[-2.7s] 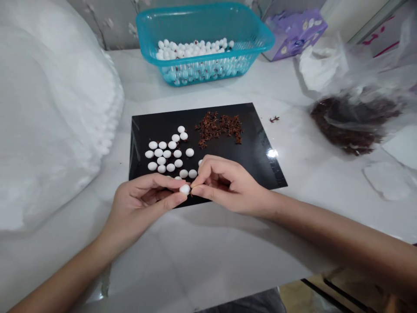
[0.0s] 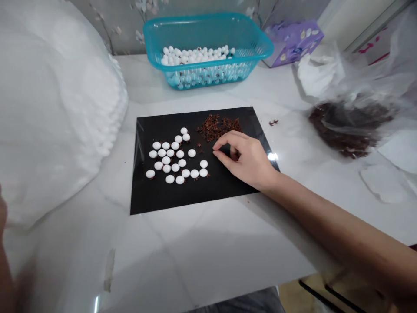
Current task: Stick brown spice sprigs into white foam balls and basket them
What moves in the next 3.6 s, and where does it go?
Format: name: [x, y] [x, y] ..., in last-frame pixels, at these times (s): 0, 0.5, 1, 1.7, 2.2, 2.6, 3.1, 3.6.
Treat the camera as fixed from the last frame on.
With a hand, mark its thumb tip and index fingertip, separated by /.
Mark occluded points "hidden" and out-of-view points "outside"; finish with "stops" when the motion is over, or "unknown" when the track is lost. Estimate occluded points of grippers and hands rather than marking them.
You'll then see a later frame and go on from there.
white foam ball: hidden [178, 182] [178, 175] [179, 175] [178, 174] [183, 175] [187, 179] [187, 184]
brown spice sprig: hidden hidden [213, 149] [213, 148] [215, 148] [204, 162] [195, 184] [193, 188]
right hand: [220, 152]/[217, 152] [221, 153]/[212, 146] [220, 150]/[215, 150] [217, 149]/[216, 149] [218, 150]/[221, 149] [207, 166]/[208, 158] [198, 192]/[214, 173] [197, 194]/[212, 182]

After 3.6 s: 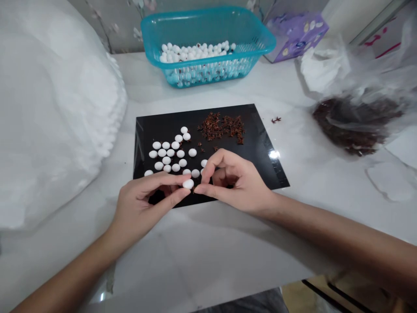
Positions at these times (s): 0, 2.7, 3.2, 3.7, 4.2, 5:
white foam ball: [188, 184] [136, 158] stops
white foam ball: hidden hidden hidden [158, 174] [189, 182] [193, 192]
brown spice sprig: hidden [215, 147] [215, 146] [204, 163] [197, 184] [198, 190]
right hand: [198, 195]/[213, 182] [219, 149]/[218, 150] [220, 149]/[218, 150] [208, 164]/[206, 164] [200, 187]/[202, 186] [201, 198]/[207, 189]

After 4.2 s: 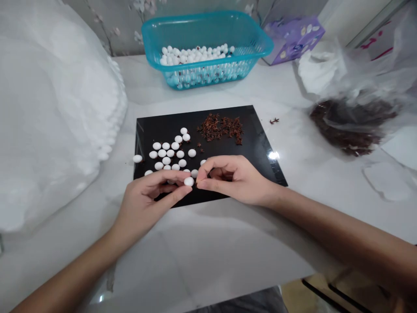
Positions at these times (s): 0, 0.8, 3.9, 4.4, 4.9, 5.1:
white foam ball: [189, 182] [192, 192] [148, 164] stops
white foam ball: hidden hidden hidden hidden [164, 169] [187, 181]
brown spice sprig: hidden hidden [217, 146] [216, 147] [206, 159] [198, 180]
left hand: [190, 188]/[189, 179] [190, 198]/[196, 186] unknown
right hand: [200, 186]/[201, 186] [200, 197]/[206, 189] [223, 149]/[219, 152] [224, 148]/[219, 151] [210, 159]/[212, 161] [201, 180]/[204, 183]

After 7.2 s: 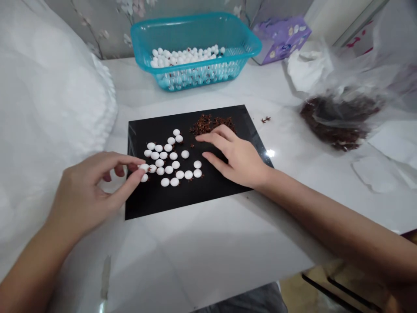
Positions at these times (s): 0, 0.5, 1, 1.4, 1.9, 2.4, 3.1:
white foam ball: hidden hidden hidden hidden hidden [115, 158] [184, 183]
brown spice sprig: hidden hidden hidden [197, 158] [199, 156] [196, 163] [185, 188]
large plastic bag of foam balls: [52, 120] [52, 120] outside hidden outside outside outside
right hand: [207, 155]/[196, 142] [208, 154]/[198, 144] [206, 159]/[198, 158] [206, 161]/[199, 161] [207, 159]/[200, 158] [203, 164]/[199, 166] [189, 187]/[192, 191]

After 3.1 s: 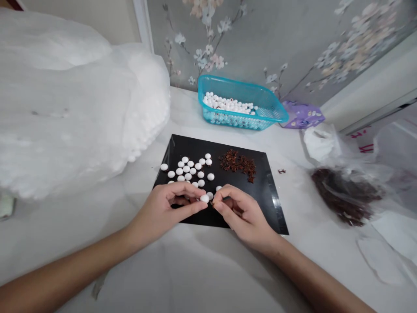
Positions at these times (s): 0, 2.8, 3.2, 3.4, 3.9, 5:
white foam ball: [205, 199] [171, 172] stops
white foam ball: hidden hidden hidden [196, 189] [208, 204] [207, 206]
brown spice sprig: hidden [244, 173] [243, 174] [235, 183] [217, 207] [214, 207]
right hand: [216, 204]/[216, 208] [247, 175]/[245, 175] [245, 176]/[244, 180] [237, 184]/[238, 190] [220, 206]/[224, 214] [216, 209]/[219, 214]

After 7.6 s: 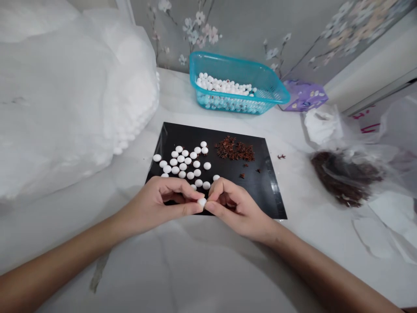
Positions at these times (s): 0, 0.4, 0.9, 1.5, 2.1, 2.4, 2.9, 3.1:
left hand: [200, 209]/[201, 204] [201, 209]/[202, 202] [200, 211]/[201, 206] [202, 208]/[196, 205] [204, 204]/[201, 204] [203, 203]/[200, 208] [206, 208]/[200, 217] [205, 211]/[196, 221]
right hand: [206, 207]/[216, 206] [210, 207]/[219, 206] [207, 213]/[214, 206] [207, 205]/[216, 207] [211, 208]/[211, 200] [212, 209]/[209, 202] [206, 214]/[206, 211] [204, 217]/[206, 218]

